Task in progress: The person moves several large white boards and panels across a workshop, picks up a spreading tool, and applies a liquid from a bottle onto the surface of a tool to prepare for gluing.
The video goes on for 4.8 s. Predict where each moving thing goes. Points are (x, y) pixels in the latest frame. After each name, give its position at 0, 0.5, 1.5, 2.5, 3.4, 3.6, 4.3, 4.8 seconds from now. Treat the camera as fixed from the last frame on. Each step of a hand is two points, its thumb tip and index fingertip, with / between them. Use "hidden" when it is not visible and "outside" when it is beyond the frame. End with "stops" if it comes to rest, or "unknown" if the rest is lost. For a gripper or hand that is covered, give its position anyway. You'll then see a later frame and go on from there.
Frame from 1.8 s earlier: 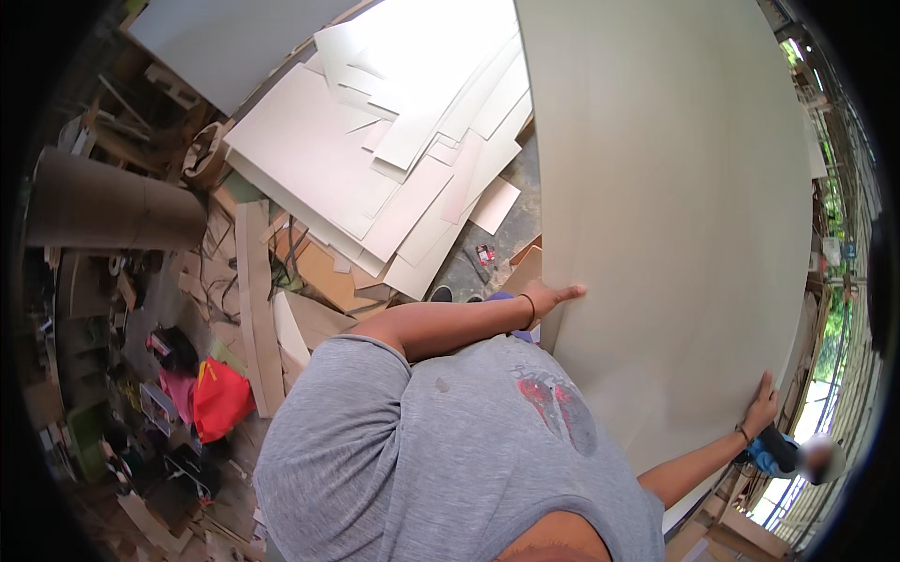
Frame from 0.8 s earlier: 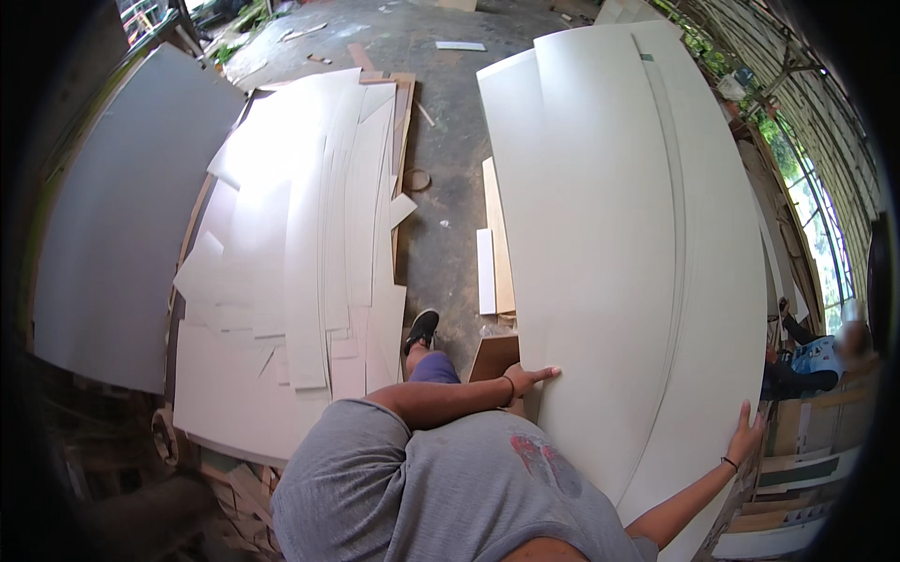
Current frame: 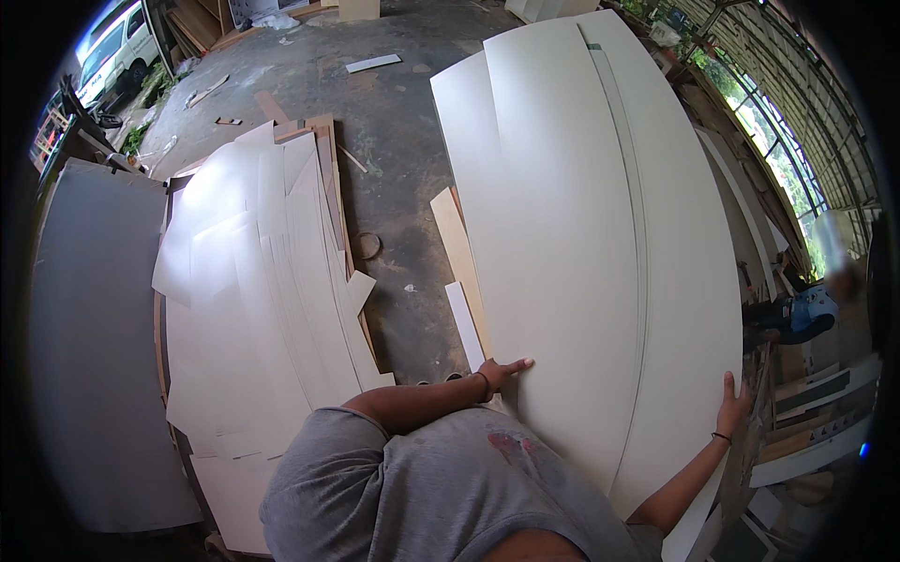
stack of white laminate sheets: (602, 267) (582, 230) (475, 110) (420, 38) outside outside outside outside
left hand: (526, 362)/(515, 368) (514, 300)/(506, 315) (416, 168)/(429, 215) (375, 79)/(388, 113) (407, 21)/(417, 42) (414, 28)/(419, 45) (431, 6)/(436, 18) outside/(433, 3)
right hand: (727, 372)/(739, 377) (717, 301)/(733, 315) (531, 56)/(552, 58) outside outside outside outside outside

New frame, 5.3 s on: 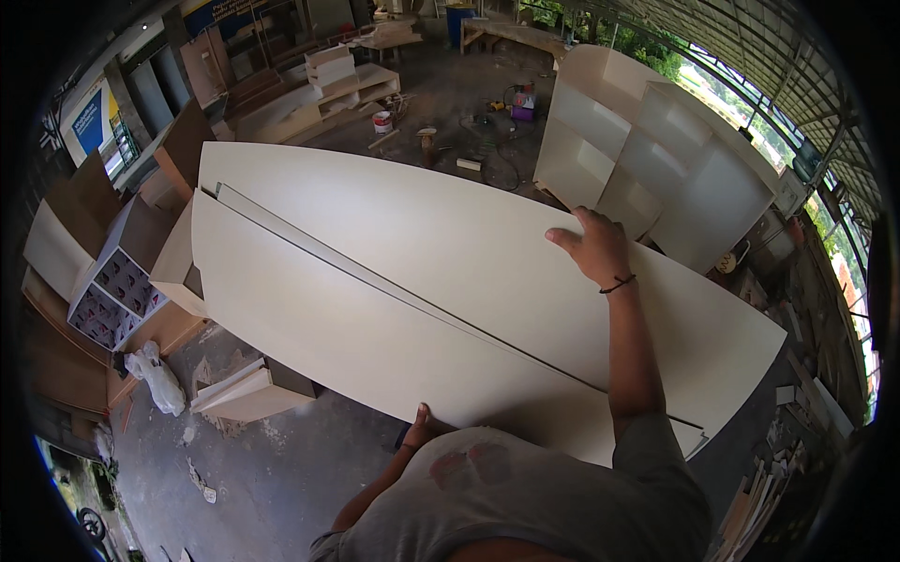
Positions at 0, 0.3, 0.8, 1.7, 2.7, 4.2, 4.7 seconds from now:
stack of white laminate sheets: (471, 312) (428, 234) (404, 152) (412, 82) (439, 43) (452, 30) (448, 28)
left hand: (420, 400)/(454, 415) (384, 320)/(421, 341) (374, 245)/(390, 256) (383, 118)/(391, 131) (407, 69)/(412, 79) (433, 51)/(438, 60) (431, 49)/(435, 54)
right hand: (553, 235)/(578, 218) (491, 162)/(514, 151) (457, 93)/(478, 89) (464, 53)/(481, 57) (458, 30)/(467, 33) (466, 12)/(472, 13) (464, 11)/(469, 11)

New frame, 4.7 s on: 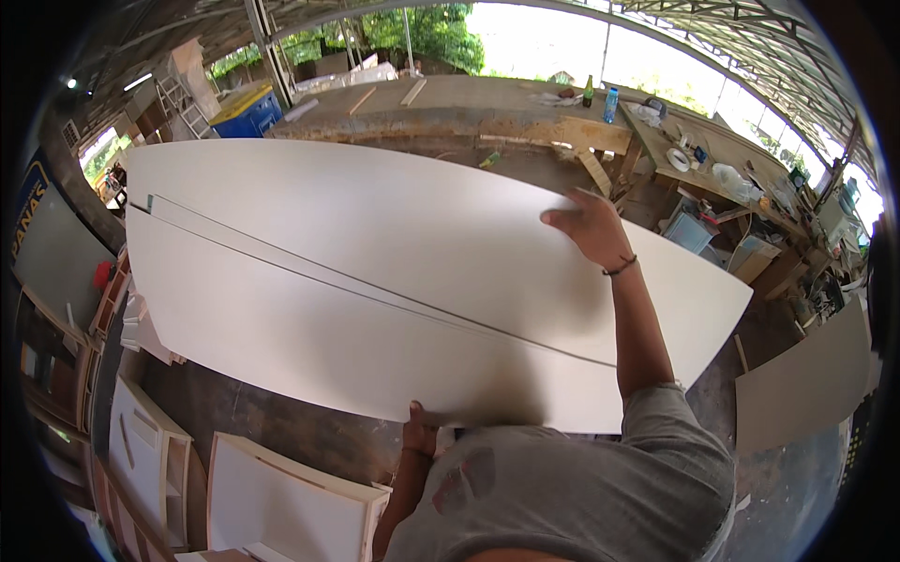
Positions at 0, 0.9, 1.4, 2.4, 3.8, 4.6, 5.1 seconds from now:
stack of white laminate sheets: (436, 302) (379, 174) (399, 138) (400, 133) (397, 131) (394, 134) (406, 131)
left hand: (418, 403)/(430, 397) (382, 263)/(381, 260) (389, 185)/(405, 193) (376, 168)/(389, 182) (372, 170)/(386, 184) (396, 152)/(404, 166) (397, 140)/(404, 153)
right hand: (554, 217)/(569, 200) (430, 104)/(444, 101) (448, 81)/(466, 80) (426, 98)/(436, 103) (452, 105)/(460, 106) (460, 89)/(471, 90) (470, 101)/(478, 97)

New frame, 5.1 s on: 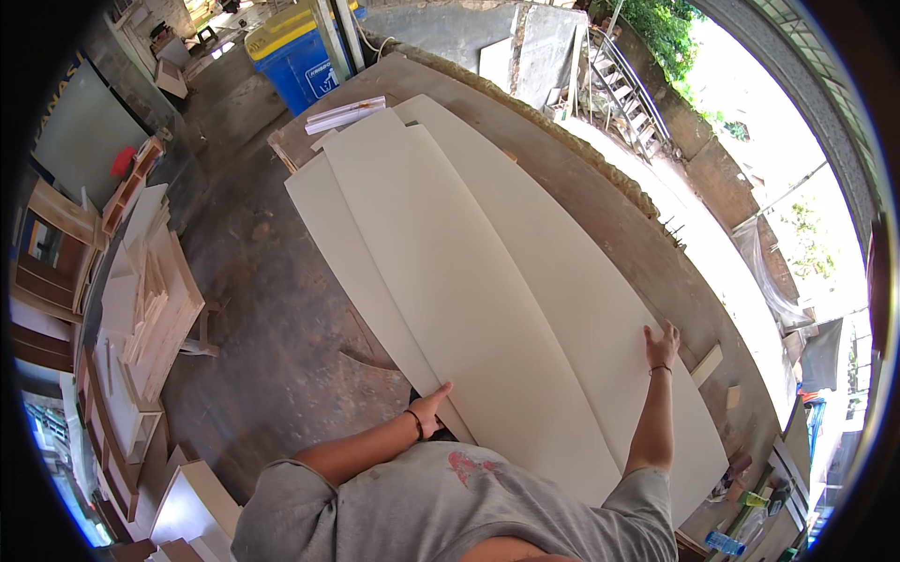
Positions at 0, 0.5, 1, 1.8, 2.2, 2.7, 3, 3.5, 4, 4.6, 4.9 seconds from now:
stack of white laminate sheets: (499, 316) (508, 316) (520, 317) (464, 241) (464, 241) (464, 241) (464, 241) (493, 266) (510, 293) (537, 307) (580, 319)
long white printed package: (346, 114) (346, 114) (346, 114) (364, 124) (351, 97) (363, 96) (356, 92) (345, 81) (343, 92) (412, 173) (451, 321)
left hand: (450, 382)/(454, 390) (384, 293)/(390, 297) (392, 296)/(397, 306) (338, 137)/(333, 119) (343, 113)/(329, 108) (357, 97)/(341, 101) (342, 82)/(354, 96) (335, 71)/(346, 82) (344, 93)/(331, 108) (387, 163)/(404, 179) (420, 310)/(423, 320)
right hand: (647, 330)/(666, 325) (634, 530)/(634, 549) (624, 524)/(609, 525) (504, 463)/(494, 457) (457, 456)/(453, 454) (446, 460)/(443, 456) (468, 455)/(464, 447) (497, 404)/(496, 403) (484, 381)/(483, 382) (472, 356)/(472, 385) (454, 380)/(459, 378)

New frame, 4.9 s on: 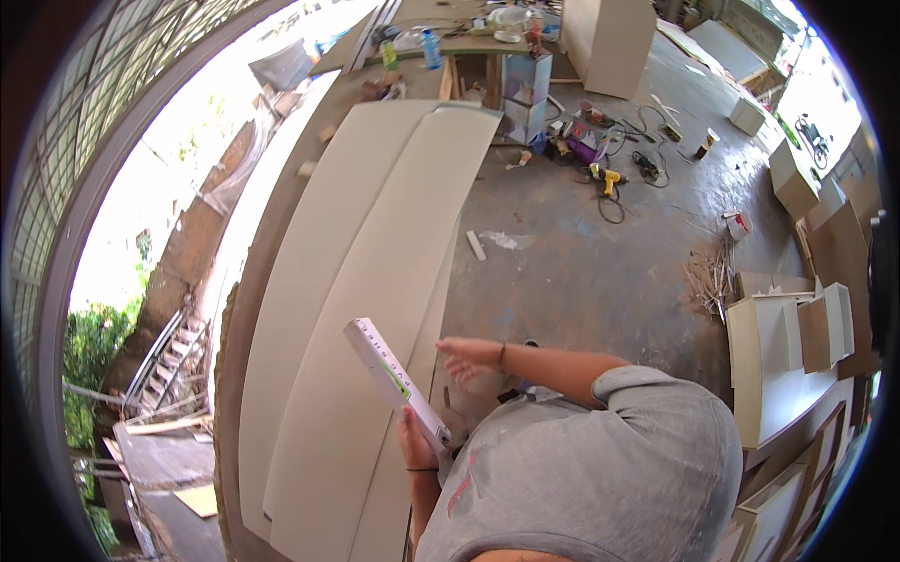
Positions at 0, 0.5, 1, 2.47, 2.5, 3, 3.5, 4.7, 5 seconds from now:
stack of white laminate sheets: (352, 309) (352, 309) (348, 303) (335, 337) (334, 334) (352, 318) (372, 305) (332, 342) (339, 352)
long white printed package: (398, 384) (550, 198) (579, 152) (455, 116) (455, 116) hidden hidden hidden hidden
left hand: (404, 410)/(415, 405) (539, 248)/(531, 257) (489, 190)/(468, 165) (428, 264)/(436, 270) (428, 264)/(436, 270) (442, 250)/(446, 248) (440, 233)/(438, 228) (417, 258)/(428, 282) (424, 279)/(433, 276)
right hand: (437, 346)/(441, 347) (559, 254)/(549, 229) (591, 166)/(581, 174) (450, 98)/(451, 110) (447, 103)/(448, 114) (440, 123)/(437, 122) (427, 131)/(426, 127) (395, 196)/(371, 189) (391, 200)/(372, 195)

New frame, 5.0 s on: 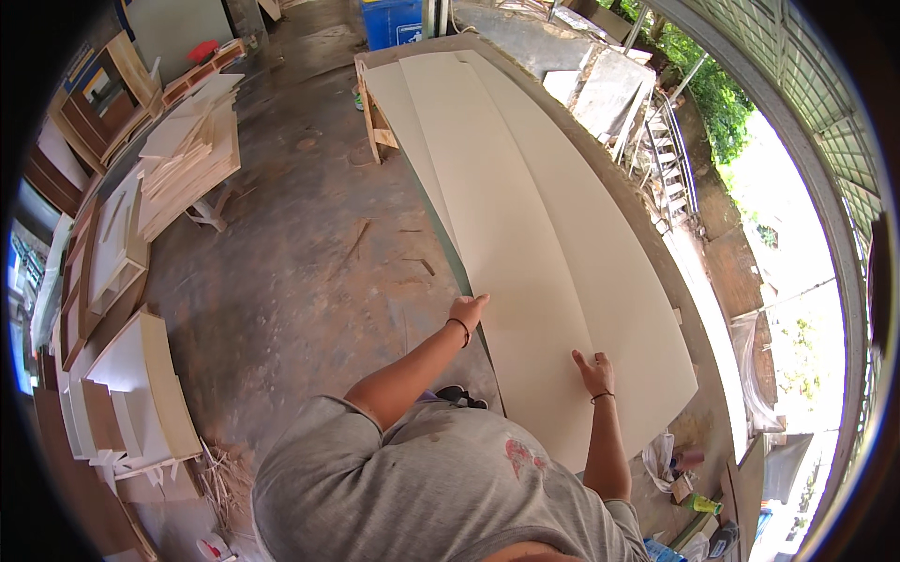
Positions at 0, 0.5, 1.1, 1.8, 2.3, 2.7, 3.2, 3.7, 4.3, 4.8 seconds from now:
stack of white laminate sheets: (534, 246) (538, 246) (530, 247) (533, 241) (525, 253) (534, 246) (526, 240) (531, 242) (550, 255) (564, 245)
left hand: (486, 294)/(482, 307) (486, 303)/(469, 306) (474, 313)/(462, 320) (498, 315)/(472, 308) (485, 314)/(460, 309) (492, 312)/(465, 304) (496, 309)/(473, 307) (500, 310)/(476, 305) (486, 245)/(457, 247) (512, 211)/(502, 228)
right hand: (573, 356)/(597, 356) (567, 359)/(593, 353) (563, 355)/(592, 342) (507, 410)/(536, 370) (554, 380)/(595, 358) (559, 383)/(594, 364) (564, 377)/(595, 365) (573, 370)/(599, 362) (656, 365)/(657, 366) (667, 432)/(674, 434)

